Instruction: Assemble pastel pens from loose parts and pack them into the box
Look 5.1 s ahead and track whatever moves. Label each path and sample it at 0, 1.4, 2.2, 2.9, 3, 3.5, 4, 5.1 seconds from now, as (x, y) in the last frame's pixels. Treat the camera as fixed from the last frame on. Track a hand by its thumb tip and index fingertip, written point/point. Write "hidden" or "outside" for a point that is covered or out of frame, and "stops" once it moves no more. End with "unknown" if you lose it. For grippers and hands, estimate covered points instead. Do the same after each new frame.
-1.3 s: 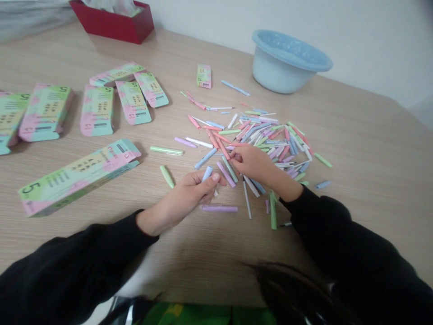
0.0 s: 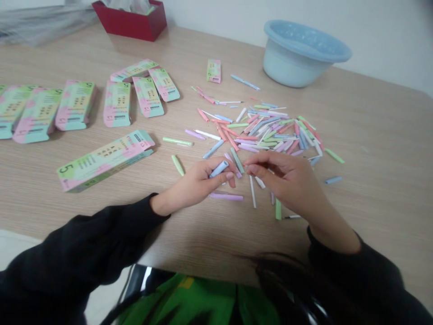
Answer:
blue pen barrel with open end: (219, 170) (226, 173) (213, 165) (204, 154) (209, 156) (232, 178) (236, 181) hidden
white pen refill: (253, 191) (253, 191) (253, 191) (253, 191) (253, 191) (252, 189) (279, 176) (242, 179)
left hand: (235, 175)/(233, 184) (231, 173)/(237, 187) (218, 162)/(232, 177) (212, 137)/(212, 155) (218, 148)/(216, 166) (239, 183)/(238, 192) (241, 189)/(238, 199) (245, 190)/(232, 204)
right hand: (249, 167)/(244, 169) (251, 160)/(245, 164) (269, 163)/(259, 160) (258, 180)/(250, 180) (261, 178)/(252, 176) (251, 188)/(254, 197) (271, 175)/(272, 183) (242, 175)/(242, 193)

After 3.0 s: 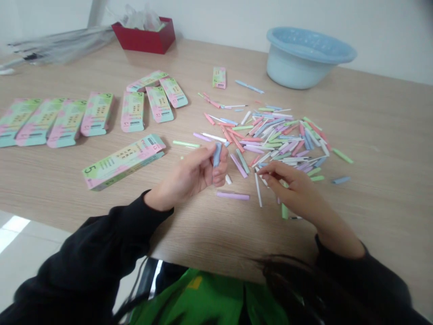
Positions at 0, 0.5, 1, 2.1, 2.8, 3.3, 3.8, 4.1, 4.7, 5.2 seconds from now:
blue pen barrel with open end: (217, 154) (239, 176) (242, 179) hidden hidden hidden hidden hidden hidden hidden
white pen refill: (258, 190) (258, 189) (284, 174) (247, 176) (249, 176) (245, 174) (240, 169) (237, 167) (232, 161) (243, 174)
white pen refill: (296, 218) (296, 218) (296, 218) (296, 218) (299, 205) (294, 179) (305, 179) (307, 239) stops
green pen barrel with clip: (285, 209) (285, 209) (285, 209) (285, 209) (285, 209) (285, 209) (261, 184) stops
left hand: (225, 147)/(223, 163) (244, 181)/(244, 189) (247, 186)/(244, 196) (251, 187)/(238, 201) (253, 185)/(235, 207) (244, 180)/(232, 202) (243, 175)/(229, 195) (239, 172)/(226, 193) (235, 168)/(223, 188) (242, 181)/(230, 199)
right hand: (267, 176)/(257, 175) (257, 187)/(260, 197) (276, 174)/(277, 181) (247, 171)/(247, 189) (312, 209)/(310, 213) (298, 186)/(298, 181) (267, 188)/(264, 182) (286, 156)/(276, 153) (273, 161)/(273, 165) (280, 145)/(277, 140)

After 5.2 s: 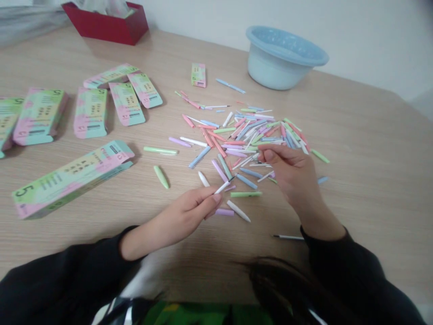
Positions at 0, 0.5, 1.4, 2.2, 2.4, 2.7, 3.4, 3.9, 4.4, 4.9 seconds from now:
blue tapered pen barrel: hidden hidden hidden hidden hidden hidden (259, 155) (264, 162) (261, 165) (239, 182)
white pen refill: (223, 187) (225, 188) (225, 188) (217, 177) (216, 174) (217, 178) (214, 175) (226, 190) (226, 189) hidden
white pen refill: (289, 237) (289, 237) (289, 237) (286, 218) (276, 186) (283, 193) (279, 194) hidden hidden hidden
left hand: (223, 196)/(210, 217) (226, 198)/(212, 218) (225, 197)/(211, 217) (216, 186)/(205, 206) (216, 183)/(206, 203) (217, 188)/(207, 209) (215, 185)/(206, 207) (226, 198)/(212, 220) (226, 199)/(214, 219) (225, 214)/(242, 204)
right hand: (261, 152)/(259, 147) (243, 169)/(240, 170) (263, 154)/(247, 166) (288, 218)/(287, 224) (279, 190)/(278, 192) (272, 191)/(271, 189) (257, 162)/(257, 157) (259, 166)/(257, 159) (255, 170)/(255, 164) (232, 189)/(231, 186)

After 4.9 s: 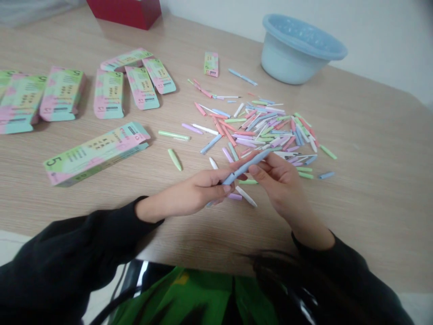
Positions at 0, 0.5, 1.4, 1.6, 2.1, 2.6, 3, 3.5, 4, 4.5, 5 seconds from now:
blue pen barrel with open end: (223, 188) (230, 181) (215, 193) (227, 180) (229, 175) (229, 172) (228, 170) (224, 176) (231, 172) (214, 188) (214, 189)
blue tapered pen barrel: (253, 162) (257, 166) (252, 169) (255, 168) (260, 167) (264, 165) (256, 165) (258, 165) (256, 164) (252, 168) (250, 171)
left hand: (238, 192)/(253, 185) (238, 183)/(249, 185) (239, 185)/(235, 201) (242, 187)/(238, 194) (234, 181)/(234, 189) (230, 178)/(241, 174) (224, 176)/(236, 170) (232, 180)/(235, 182) (228, 177)/(243, 170) (237, 175)/(236, 193) (236, 179)/(234, 198)
right hand: (246, 169)/(244, 166) (247, 172)/(249, 168) (243, 174)/(245, 171) (243, 174)/(246, 169) (244, 173)/(248, 169) (242, 171)/(247, 171) (237, 167)/(243, 171) (247, 167)/(246, 164) (243, 163)/(245, 168) (242, 171)/(244, 173) (240, 174)/(243, 175)

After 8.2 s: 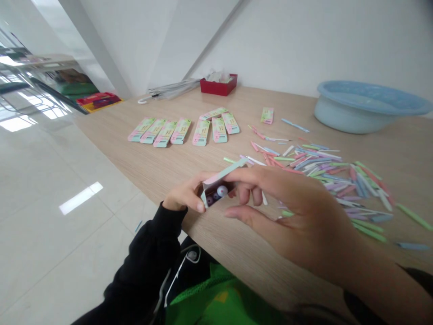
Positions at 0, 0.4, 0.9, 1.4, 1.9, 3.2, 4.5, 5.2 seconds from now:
long pastel pen box: (218, 185) (198, 177) (190, 166) stops
green tapered pen barrel: (231, 179) (231, 179) (231, 179) (231, 179) (231, 178) (260, 197) stops
green pen barrel with open end: (234, 162) (234, 162) (234, 162) (234, 162) (234, 162) (242, 161) hidden (282, 167)
short white pen piece: (262, 191) (262, 191) (262, 191) (257, 187) (282, 201) (304, 200) (374, 209) (309, 204)
left hand: (208, 211)/(229, 192) (181, 205)/(214, 168) (198, 171)/(189, 162) (200, 166)/(193, 155) (234, 174)/(223, 181) (241, 163)/(242, 160) (282, 157)/(281, 159) (289, 173)/(277, 178)
right hand: (234, 203)/(226, 191) (268, 199)/(256, 197) (308, 219)/(298, 221) (261, 191)/(263, 198) (287, 206)/(276, 199) (310, 205)/(297, 196) (361, 206)/(352, 202) (316, 214)/(308, 199)

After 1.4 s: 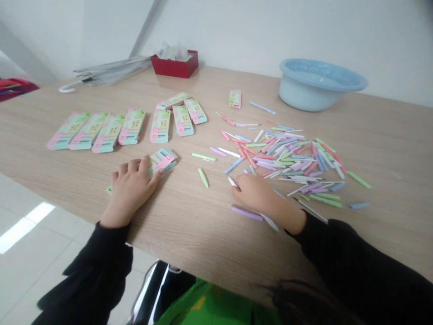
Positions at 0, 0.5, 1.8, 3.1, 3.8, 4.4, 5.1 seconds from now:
green tapered pen barrel: (204, 178) (203, 178) (236, 195) (236, 195) (236, 195) hidden hidden
green pen barrel with open end: (204, 157) (204, 157) (213, 155) hidden (254, 158) (246, 179) (264, 205)
short white pen piece: (233, 182) (258, 194) (278, 188) (334, 182) (283, 189) (282, 185) (282, 185)
thin white rod: hidden hidden hidden hidden (252, 149) (242, 172) (257, 202)
left hand: (163, 170)/(152, 157) (205, 173)/(195, 182) (213, 158)/(214, 153) (254, 145)/(253, 146) (262, 165)/(250, 171) (257, 183)/(252, 183) (266, 209)/(273, 209)
right hand: (236, 186)/(240, 192) (263, 200)/(252, 192) (284, 193)/(271, 184) (325, 183)/(317, 179) (289, 198)/(281, 184) (289, 191)/(285, 180) (270, 213)/(267, 210)

